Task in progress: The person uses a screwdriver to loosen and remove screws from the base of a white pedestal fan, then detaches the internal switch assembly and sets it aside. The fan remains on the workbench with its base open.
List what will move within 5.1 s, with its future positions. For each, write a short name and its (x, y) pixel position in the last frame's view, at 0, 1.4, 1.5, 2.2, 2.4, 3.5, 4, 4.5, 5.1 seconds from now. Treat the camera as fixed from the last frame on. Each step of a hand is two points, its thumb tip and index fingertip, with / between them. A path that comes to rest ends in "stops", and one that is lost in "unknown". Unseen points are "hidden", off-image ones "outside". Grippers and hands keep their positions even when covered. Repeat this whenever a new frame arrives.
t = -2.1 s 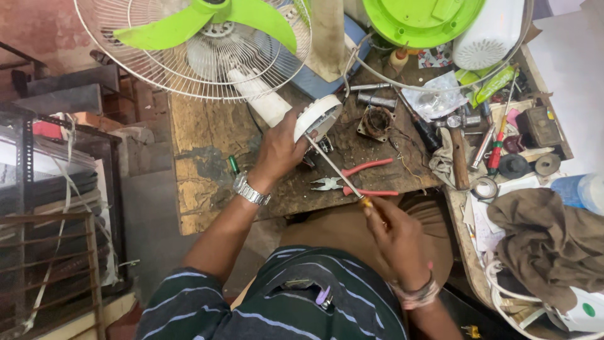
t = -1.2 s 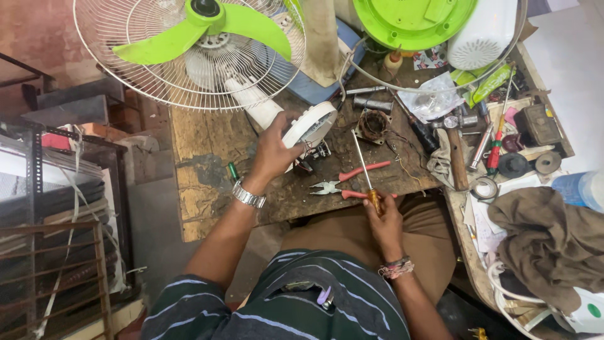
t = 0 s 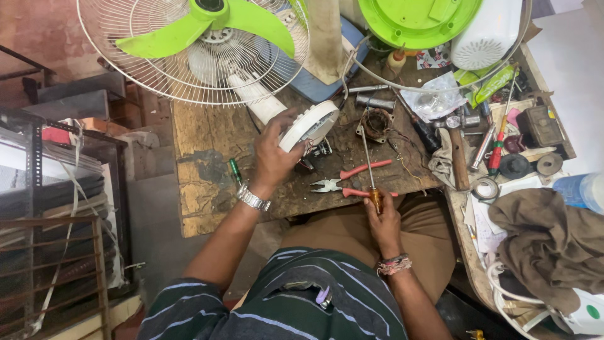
left hand: (307, 141)/(294, 123) (304, 139)/(292, 113) (304, 137)/(291, 111) (303, 143)/(294, 121) (308, 144)/(296, 114) (305, 157)/(308, 104) stops

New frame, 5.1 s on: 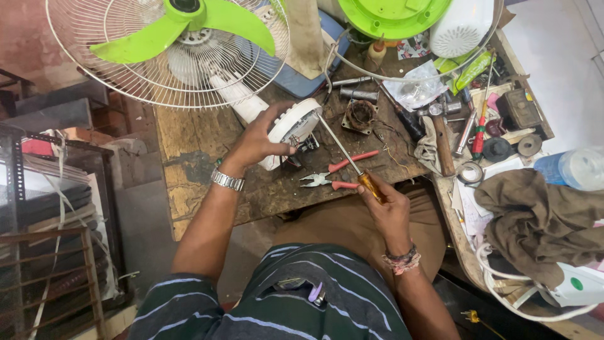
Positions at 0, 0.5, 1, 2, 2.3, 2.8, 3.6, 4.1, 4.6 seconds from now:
long screwdriver with amber handle: (351, 161) (350, 160) (357, 155) (360, 156) (350, 176) (355, 169) stops
left hand: (292, 152)/(292, 104) (292, 153)/(292, 104) (289, 152)/(292, 102) (295, 150)/(290, 107) (295, 149)/(283, 108) (291, 135)/(270, 122) (293, 143)/(286, 106) (297, 141)/(281, 107) (294, 144)/(285, 112)
right hand: (361, 188)/(369, 173) (360, 187)/(369, 172) (376, 170)/(375, 169) (373, 181)/(383, 169) (359, 196)/(366, 187) (363, 192)/(370, 182) (360, 192)/(367, 183) stops

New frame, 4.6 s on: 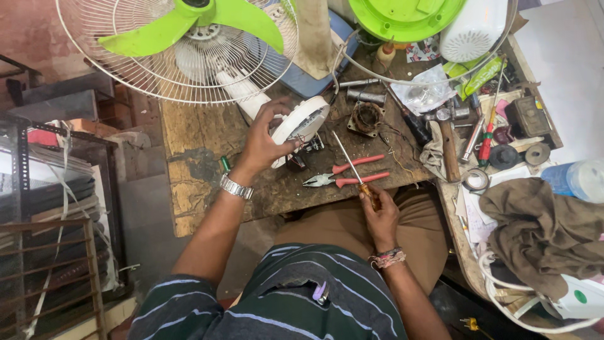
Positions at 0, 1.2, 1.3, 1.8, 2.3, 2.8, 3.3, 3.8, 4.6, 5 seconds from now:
long screwdriver with amber handle: (355, 171) (354, 170) (355, 170) (356, 170) (355, 170) (355, 171) (354, 170) (355, 171) (356, 171) (341, 141)
white round fan base: (301, 122) (302, 121) (302, 121) (303, 121) (303, 120) (304, 120) (301, 122) (302, 121) (303, 119) (312, 116)
left hand: (299, 143)/(292, 111) (302, 140)/(291, 109) (303, 142)/(290, 112) (304, 143)/(287, 108) (307, 137)/(288, 116) (302, 152)/(308, 100) (302, 141)/(282, 121) (305, 141)/(291, 111) (307, 135)/(287, 117) (321, 123)/(311, 97)
right hand: (362, 192)/(369, 183) (363, 192)/(369, 183) (362, 192)/(369, 183) (362, 192)/(370, 183) (363, 191)/(369, 182) (362, 191)/(369, 181) (362, 192)/(369, 182) (362, 191)/(369, 181) (364, 192)/(372, 182) (357, 165)/(360, 152)

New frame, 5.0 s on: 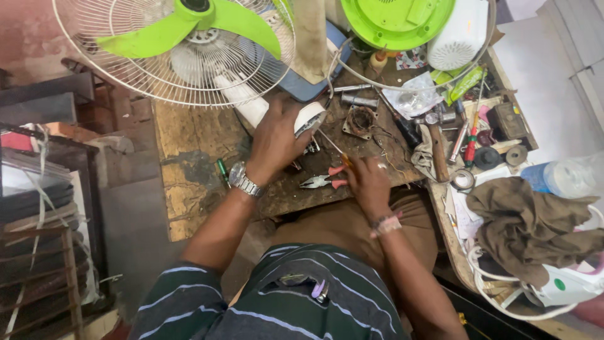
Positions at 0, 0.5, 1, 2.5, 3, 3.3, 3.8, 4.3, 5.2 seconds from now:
long screwdriver with amber handle: (333, 145) (320, 141) stops
white round fan base: (304, 121) (314, 124) (319, 126) (302, 127) (297, 126) stops
left hand: (313, 128)/(304, 102) (317, 137)/(316, 107) (324, 141)/(320, 109) (307, 140)/(297, 116) (284, 110)/(267, 123) (286, 110)/(269, 123) (295, 114)/(287, 97) (294, 109)/(262, 87) (294, 110)/(286, 92)
right hand: (347, 169)/(349, 156) (339, 129)/(340, 116) (335, 130)/(335, 118) (330, 219)/(330, 212) (330, 207)/(332, 201) stops

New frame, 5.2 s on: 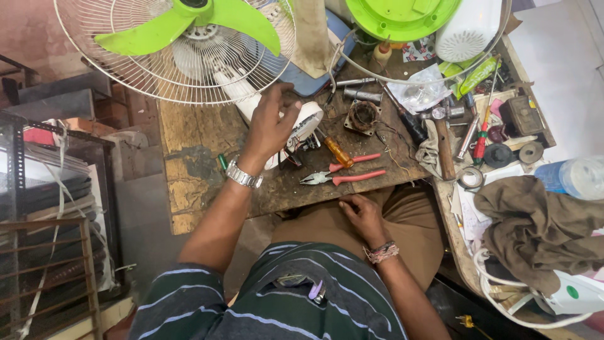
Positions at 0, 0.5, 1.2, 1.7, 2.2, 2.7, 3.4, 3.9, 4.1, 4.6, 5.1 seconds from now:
long screwdriver with amber handle: (323, 137) (323, 137) (323, 137) (323, 137) (323, 137) (323, 137) (323, 137) (324, 139) (343, 156) (323, 193) (320, 191)
white round fan base: (302, 123) (303, 121) (303, 121) (303, 121) (294, 125) (291, 127) stops
left hand: (299, 105)/(291, 86) (298, 104)/(277, 86) (297, 102)/(292, 89) (298, 106)/(288, 100) (290, 132)/(276, 110) (285, 136)/(264, 115) (283, 148)/(270, 123) (282, 146)/(270, 123) (282, 148)/(270, 125) (281, 150)/(275, 129) (282, 149)/(276, 127)
right hand: (338, 201)/(339, 194) (338, 199)/(339, 193) (339, 200)/(340, 193) (339, 198)/(340, 192) (340, 198)/(341, 191) (340, 198)/(342, 192) (346, 175)/(348, 161) (335, 159)/(335, 138) (355, 179)/(363, 164) (349, 223)/(356, 208) (347, 220)/(354, 206)

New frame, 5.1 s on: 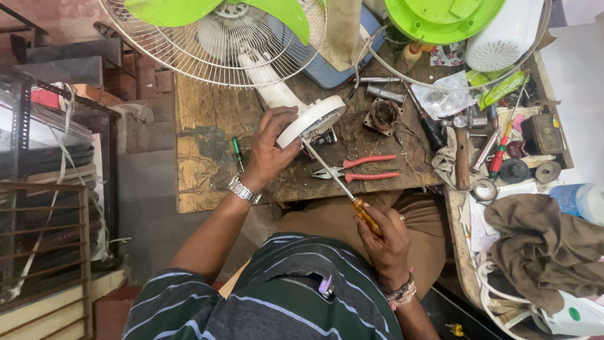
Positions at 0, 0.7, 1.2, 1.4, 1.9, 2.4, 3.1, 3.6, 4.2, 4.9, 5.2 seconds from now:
long screwdriver with amber handle: (341, 186) (339, 184) (370, 180) (372, 186) (369, 182) stops
left hand: (299, 139)/(296, 116) (299, 140)/(296, 117) (301, 141)/(295, 110) (300, 143)/(293, 108) (298, 144)/(294, 103) (301, 142)/(287, 101) (301, 143)/(291, 91) (304, 149)/(291, 86) (301, 142)/(281, 106) (302, 143)/(277, 106) (288, 137)/(277, 118)
right hand: (357, 219)/(367, 206) (355, 217)/(362, 202) (375, 213)/(387, 198) (375, 210)/(386, 198) (372, 203)/(382, 191) stops

